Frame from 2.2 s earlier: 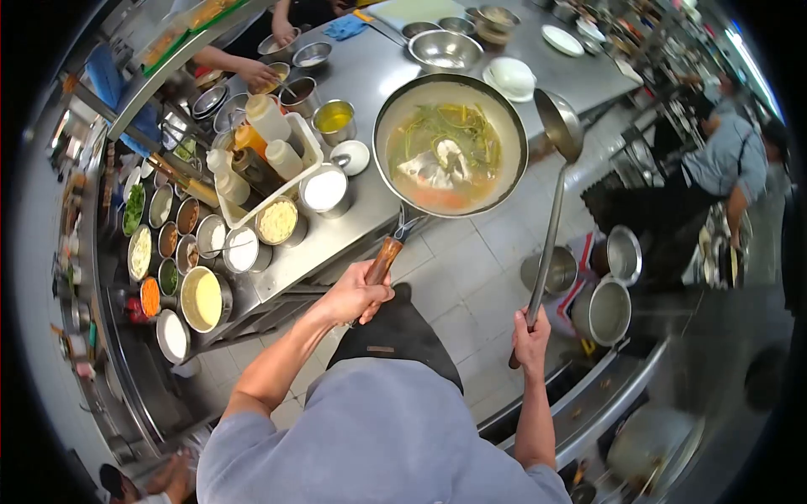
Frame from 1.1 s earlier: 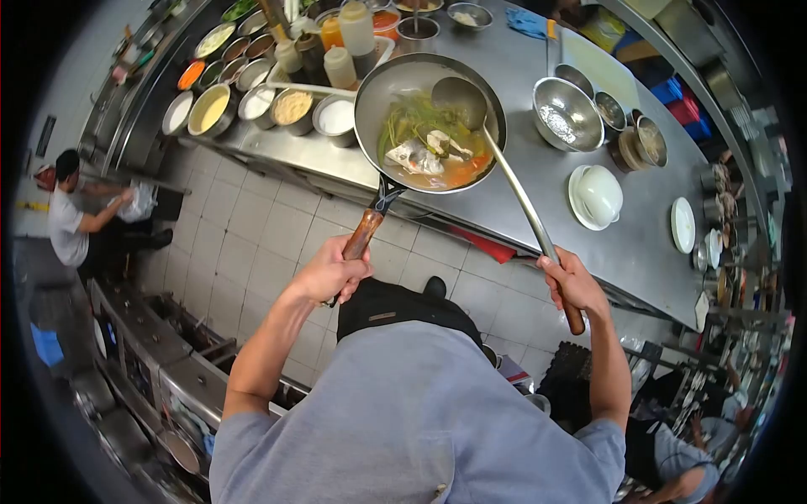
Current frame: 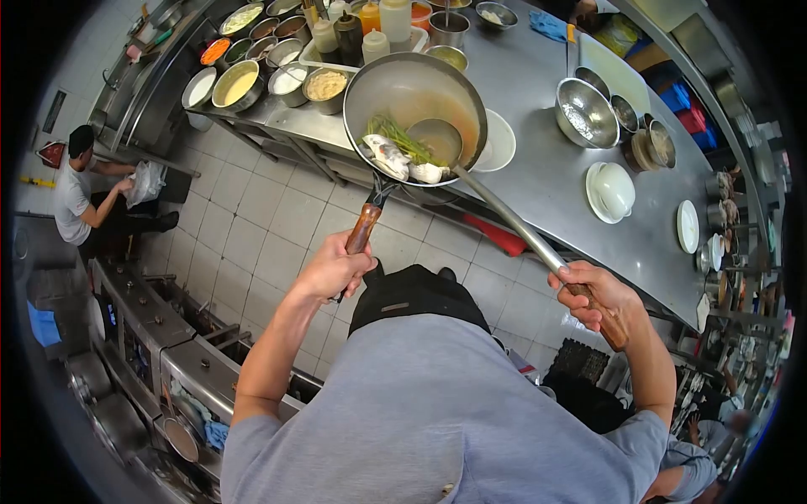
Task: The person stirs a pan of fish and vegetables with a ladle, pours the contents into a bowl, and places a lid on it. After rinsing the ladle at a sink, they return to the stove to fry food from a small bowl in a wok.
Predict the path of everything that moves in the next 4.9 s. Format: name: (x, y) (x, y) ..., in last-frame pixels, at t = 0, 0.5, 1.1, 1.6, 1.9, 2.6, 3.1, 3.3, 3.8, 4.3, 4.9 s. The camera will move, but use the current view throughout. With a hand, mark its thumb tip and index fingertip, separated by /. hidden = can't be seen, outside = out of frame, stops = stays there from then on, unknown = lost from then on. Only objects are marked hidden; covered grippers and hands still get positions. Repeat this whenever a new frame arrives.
frying pan with wooden handle: (415, 122) (423, 114) (413, 101) (407, 95) (410, 95) (439, 100) (450, 97) (459, 92) (475, 92) (486, 88) (487, 89)
long steel ladle: (511, 218) (510, 219) (527, 190) (565, 189) (556, 206) (534, 216) (545, 209) (547, 210) (551, 216) (552, 215) (520, 195)
left hand: (375, 263)/(366, 254) (384, 250)/(374, 243) (379, 239)/(369, 231) (367, 234)/(359, 224) (364, 238)/(354, 229) (375, 241)/(367, 232) (378, 228)/(370, 219) (383, 217)/(375, 208) (389, 204)/(381, 195) (394, 194)/(385, 187) (387, 190)/(377, 183)
right hand: (564, 266)/(560, 288) (567, 261)/(559, 278) (583, 252)/(575, 267) (612, 267)/(602, 280) (587, 266)/(575, 280) (531, 282)/(539, 290) (542, 284)/(550, 293) (543, 285)/(550, 294) (546, 286)/(552, 296) (548, 280)/(556, 286) (544, 268)/(554, 261)

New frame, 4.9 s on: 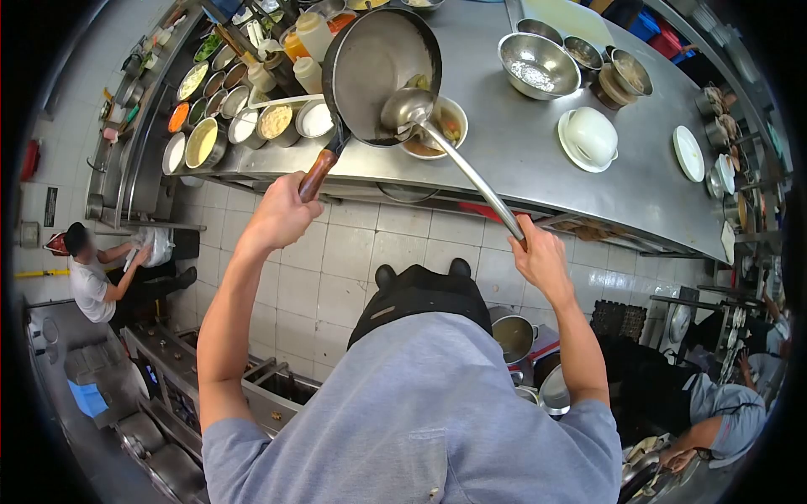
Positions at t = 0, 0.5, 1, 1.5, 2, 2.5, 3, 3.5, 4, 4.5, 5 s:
frying pan with wooden handle: (381, 79) (394, 81) (391, 74) (396, 72) (387, 71) (381, 107) (273, 233) (214, 324) (192, 341) (183, 349) (143, 360)
long steel ladle: (467, 170) (479, 159) (485, 172) (478, 172) (502, 175) (433, 170) (508, 156) (488, 202) (469, 208) (451, 234) (228, 268)
left hand: (315, 208)/(304, 205) (312, 205)/(301, 196) (309, 195)/(301, 185) (308, 194)/(300, 185) (299, 199)/(289, 190) (307, 284)/(301, 276) (311, 381)/(304, 374) (279, 409)/(273, 402) (265, 406)/(260, 402) (256, 405)/(253, 401) (226, 397)/(224, 394)
right hand: (515, 239)/(523, 230) (517, 230)/(526, 220) (526, 246)/(534, 237) (521, 246)/(530, 235) (539, 263)/(550, 253) (475, 254)/(484, 254) (543, 234)/(554, 232) (533, 282)/(547, 281) (506, 281)/(523, 273) (485, 317)/(504, 316) (272, 339)/(283, 342)

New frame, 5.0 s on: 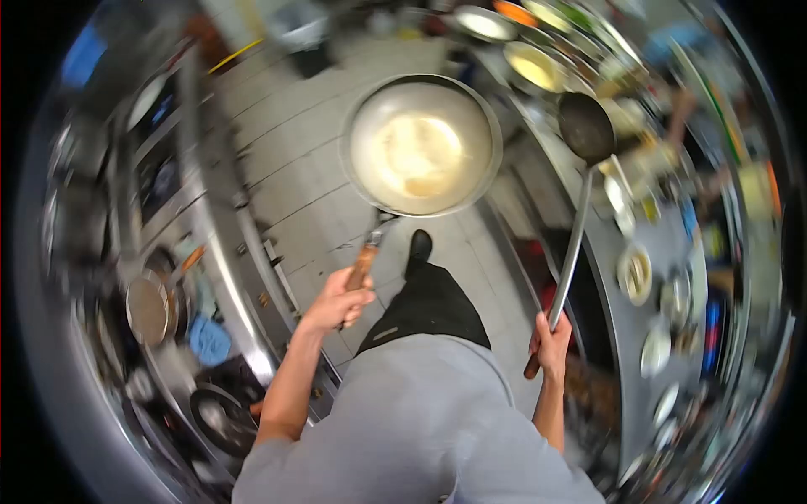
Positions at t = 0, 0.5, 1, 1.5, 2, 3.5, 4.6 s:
frying pan with wooden handle: (420, 147) (298, 78) (261, 16) outside outside outside outside
long steel ladle: (576, 231) (349, 61) outside outside outside outside (170, 211)
left hand: (373, 296)/(367, 286) (290, 148)/(284, 147) (257, 33)/(254, 36) outside outside (331, 36)/(325, 41) (384, 101)/(399, 107)
right hand: (540, 314)/(544, 325) (374, 113)/(388, 117) (325, 10)/(331, 13) outside outside outside (192, 197)/(182, 204)

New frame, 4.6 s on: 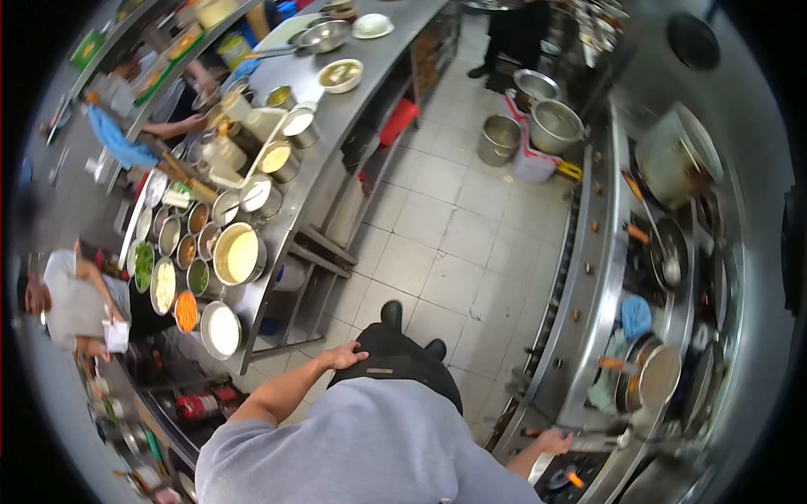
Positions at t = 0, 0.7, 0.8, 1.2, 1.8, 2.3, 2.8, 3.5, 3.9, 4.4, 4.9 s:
left hand: (367, 355)/(357, 344) (366, 237)/(366, 233) (357, 225)/(357, 221) (343, 175)/(343, 175) (335, 82)/(328, 87) (335, 82)/(327, 86) (340, 67)/(332, 71) (364, 16)/(354, 28) (368, 8)/(357, 19) (373, 8)/(361, 17) (390, 38)/(385, 38)
right hand: (561, 434)/(572, 437) (491, 270)/(496, 269) (478, 232)/(480, 234) (418, 119)/(420, 122) (375, 53)/(374, 55) (385, 64)/(384, 65) (383, 44)/(383, 45) (375, 14)/(381, 20) (377, 5)/(383, 11) (384, 3)/(389, 10) (385, 26)/(380, 26)

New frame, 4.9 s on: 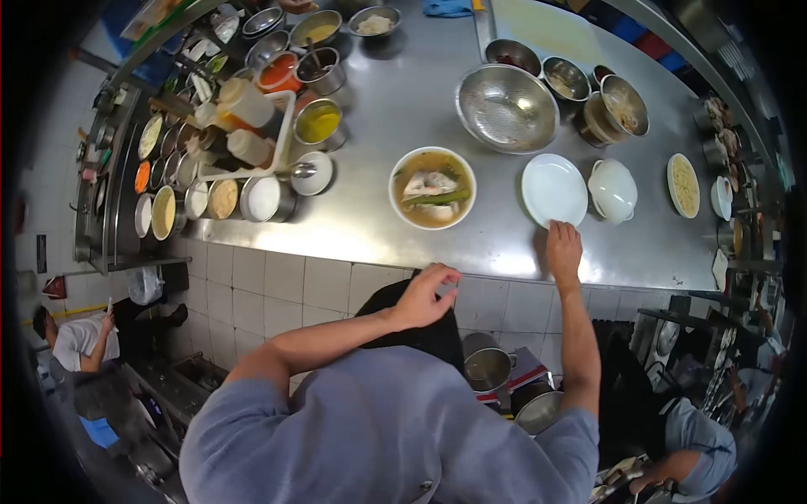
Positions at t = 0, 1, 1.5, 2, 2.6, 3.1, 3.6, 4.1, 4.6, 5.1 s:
white plate: (554, 192) (434, 185) (468, 193) (533, 194) (549, 184) (536, 189) stops
left hand: (456, 291)/(457, 279) (390, 187)/(391, 185) (427, 195)/(428, 193) (500, 190)/(500, 190) (507, 184)/(505, 180) (347, 364)/(344, 366) (312, 393)/(313, 389) (306, 408)/(308, 407) (265, 395)/(270, 391) (247, 394)/(250, 393)
right hand: (556, 233)/(555, 222) (479, 202)/(478, 207) (512, 212)/(509, 211) (575, 215)/(570, 214) (585, 208)/(580, 205) (426, 269)/(428, 270) (311, 350)/(319, 322) (271, 306)/(272, 307) (196, 307)/(199, 308) (236, 292)/(236, 289)

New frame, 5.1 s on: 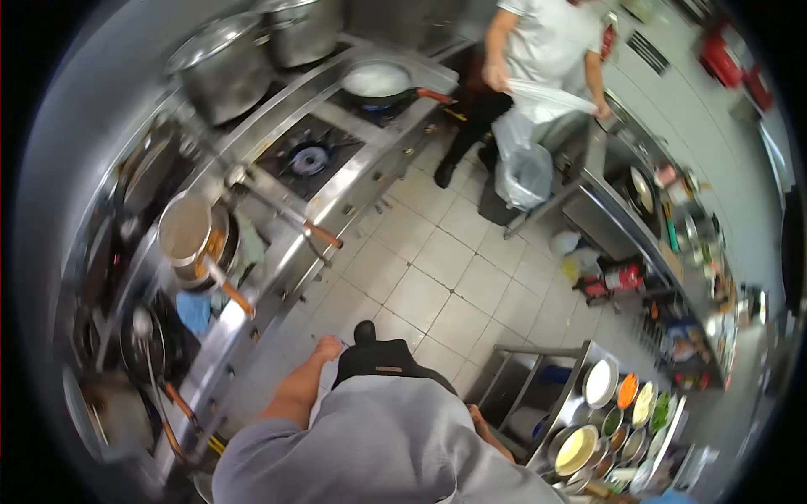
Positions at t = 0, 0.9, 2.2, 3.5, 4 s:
small steel bowl of battered food: outside outside outside (298, 374) (171, 344)
left hand: (336, 349)/(337, 352) (428, 357)/(427, 357) (386, 447)/(385, 443) (239, 429)/(244, 432) (164, 380)/(168, 390)
right hand: (457, 410)/(459, 409) (441, 464)/(437, 462) outside (288, 412)/(292, 413) (168, 326)/(168, 320)

